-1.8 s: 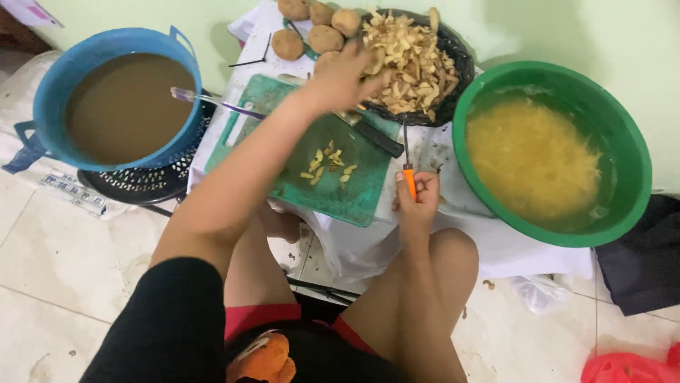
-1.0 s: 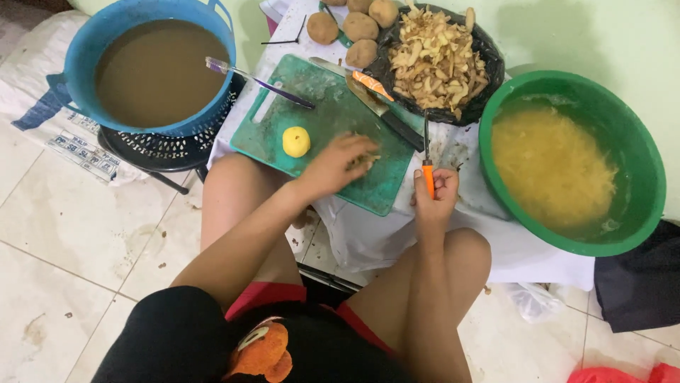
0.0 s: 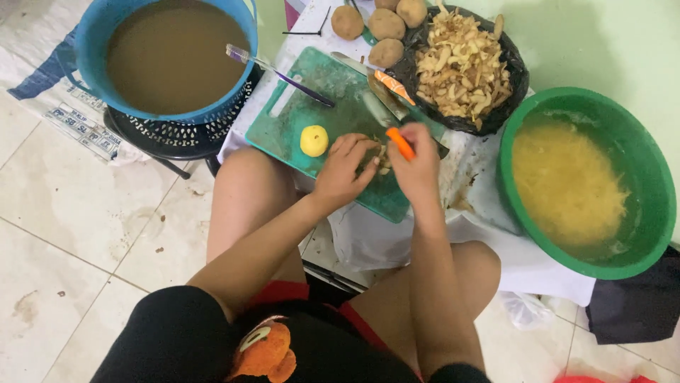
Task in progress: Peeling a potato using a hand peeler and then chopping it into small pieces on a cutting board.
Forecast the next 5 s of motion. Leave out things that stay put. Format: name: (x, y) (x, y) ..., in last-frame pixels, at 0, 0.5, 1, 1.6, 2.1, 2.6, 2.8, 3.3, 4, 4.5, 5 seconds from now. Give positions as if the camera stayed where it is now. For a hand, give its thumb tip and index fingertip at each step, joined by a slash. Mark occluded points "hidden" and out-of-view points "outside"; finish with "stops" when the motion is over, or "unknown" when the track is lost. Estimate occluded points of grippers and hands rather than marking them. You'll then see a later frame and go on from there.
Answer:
orange-handled peeler: (391, 130) (352, 99) stops
black-handled knife: (395, 106) (395, 106) (419, 134) (420, 164) (422, 199) (391, 204) (386, 200) (382, 198) (402, 175) (406, 179) (402, 185)
small bunch of potato peel scraps: (380, 160) (376, 157) (376, 157) (376, 157) (376, 157) (376, 157) (373, 159) (377, 155) (379, 139) (371, 151) (371, 156)
left hand: (378, 161)/(378, 146) (369, 174)/(365, 161) (355, 168)/(361, 162) (360, 172)/(365, 160) (356, 168)/(366, 160) (355, 167)/(353, 165) (359, 165)/(359, 166) (359, 160)/(364, 157) (348, 155)/(347, 157) (352, 152)/(355, 148) (360, 153)/(365, 152)
right hand: (391, 144)/(401, 135) (402, 122)/(411, 109) (438, 153)/(437, 150) (422, 183)/(434, 168) (428, 226)/(439, 208) (386, 233)/(402, 215) (382, 228)/(396, 215) (379, 227)/(391, 213) (405, 193)/(411, 182) (421, 195)/(420, 178) (414, 201)/(413, 186)

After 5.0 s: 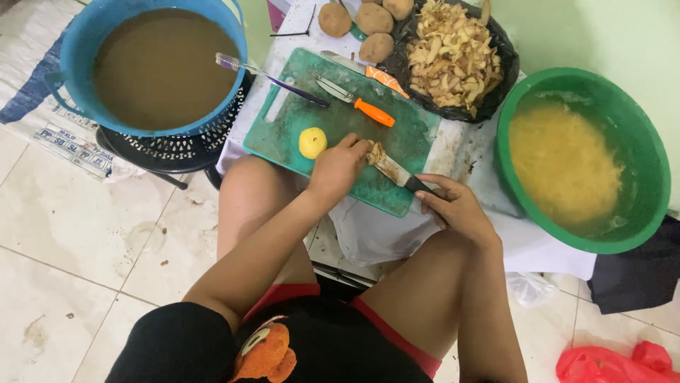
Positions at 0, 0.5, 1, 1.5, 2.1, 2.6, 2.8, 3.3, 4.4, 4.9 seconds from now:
black-handled knife: (404, 179) (462, 117) (487, 76) (473, 79) (424, 79) (442, 125) (427, 165) (406, 228) (388, 210) (439, 118)
small bunch of potato peel scraps: (375, 154) (442, 80) hidden hidden hidden hidden hidden hidden hidden hidden
left hand: (364, 152)/(368, 151) (429, 71)/(429, 66) (412, 73)/(415, 79) (355, 142)/(359, 131) (361, 168)/(363, 161) (354, 161)/(358, 156) (351, 163)/(355, 156) (354, 170)/(360, 158) (356, 174)/(360, 158) (356, 174)/(361, 165)
right hand: (421, 195)/(418, 179) (478, 144)/(480, 126) (488, 91)/(493, 67) (483, 114)/(492, 97) (431, 117)/(432, 93) (445, 160)/(450, 134) (440, 196)/(440, 178) (419, 268)/(420, 247) (404, 240)/(399, 225) (442, 152)/(449, 133)

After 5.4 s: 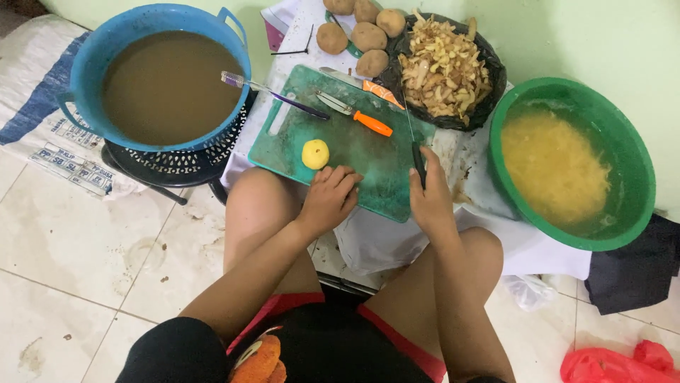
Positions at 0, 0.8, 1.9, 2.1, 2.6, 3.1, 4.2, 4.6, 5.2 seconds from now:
black-handled knife: (413, 139) (422, 194) (397, 196) (396, 196) (408, 192) (405, 195) (394, 196) stops
peeled potato: (314, 154) (350, 164) (378, 181) (379, 183) (368, 170) (377, 175) (377, 169) (377, 168) (394, 166)
left hand: (354, 185)/(362, 179) (345, 176)/(360, 155) (364, 180)/(376, 170) (366, 197)/(388, 183) (370, 186)/(376, 159) (377, 188)/(388, 173) (376, 179)/(376, 162) (376, 180)/(374, 162) (492, 81)/(502, 39)
right hand: (417, 166)/(425, 145) (426, 228)/(432, 206) (392, 223)/(397, 210) (392, 223)/(397, 208) (405, 217)/(410, 206) (405, 219)/(407, 208) (396, 217)/(399, 207) (395, 214)/(394, 215) (393, 219)/(399, 220)

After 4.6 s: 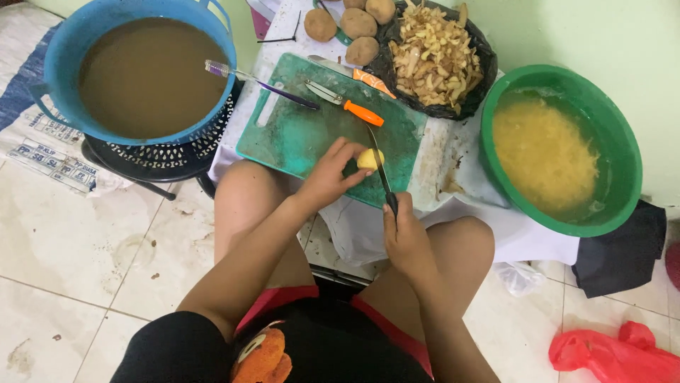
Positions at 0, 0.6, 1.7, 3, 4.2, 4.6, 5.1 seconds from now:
black-handled knife: (386, 185) (388, 187) (385, 184) (435, 189) (412, 196) (394, 197) (391, 190)
peeled potato: (370, 160) (387, 158) (387, 158) (387, 158) (389, 158) (379, 160) (378, 165)
peeled potato half: hidden hidden hidden (345, 139) (355, 111) stops
left hand: (369, 172)/(366, 153) (487, 66)/(496, 22) (439, 104)/(438, 105) (342, 147)/(346, 135) (375, 158)/(373, 148) (371, 171)/(371, 146) (371, 174)/(379, 159)
right hand: (389, 206)/(388, 207) (387, 211)/(393, 211) (386, 201)/(388, 215) (434, 201)/(423, 221) (413, 212)/(409, 214) (397, 214)/(394, 212) (395, 212)/(394, 187)

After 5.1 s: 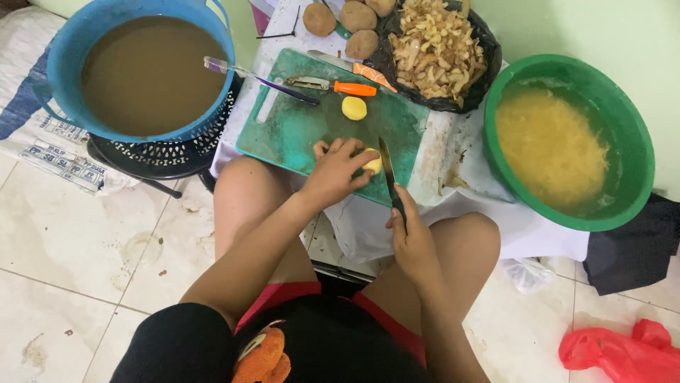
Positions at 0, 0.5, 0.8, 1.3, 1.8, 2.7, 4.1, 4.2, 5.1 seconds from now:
black-handled knife: (392, 188) (387, 189) (395, 184) (389, 186) (387, 189) (384, 180) (385, 197) (389, 202) (387, 182)
right hand: (396, 210)/(396, 185) (390, 215)/(390, 189) (400, 208)/(398, 180) (392, 210)/(394, 184) (388, 211)/(389, 186) (385, 196)/(386, 171) (389, 226)/(390, 200) (395, 229)/(394, 202) (390, 208)/(391, 181)

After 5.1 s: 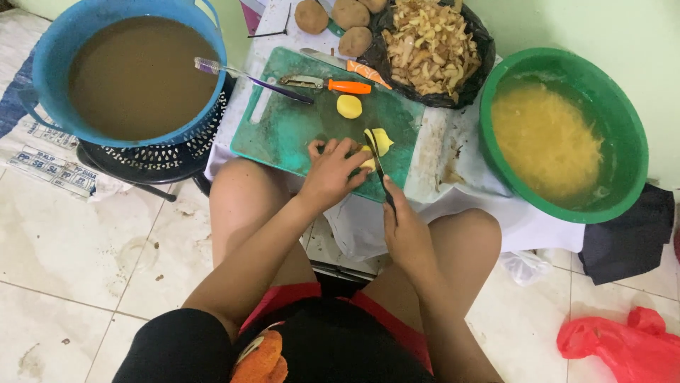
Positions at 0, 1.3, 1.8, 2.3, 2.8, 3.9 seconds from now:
black-handled knife: (384, 181) (384, 198) (384, 189) (384, 187) (380, 189) (388, 180)
right hand: (388, 207)/(388, 180) (390, 225)/(390, 198) (390, 212)/(388, 185) (391, 215)/(390, 187) (386, 210)/(383, 183) (392, 205)/(392, 181)

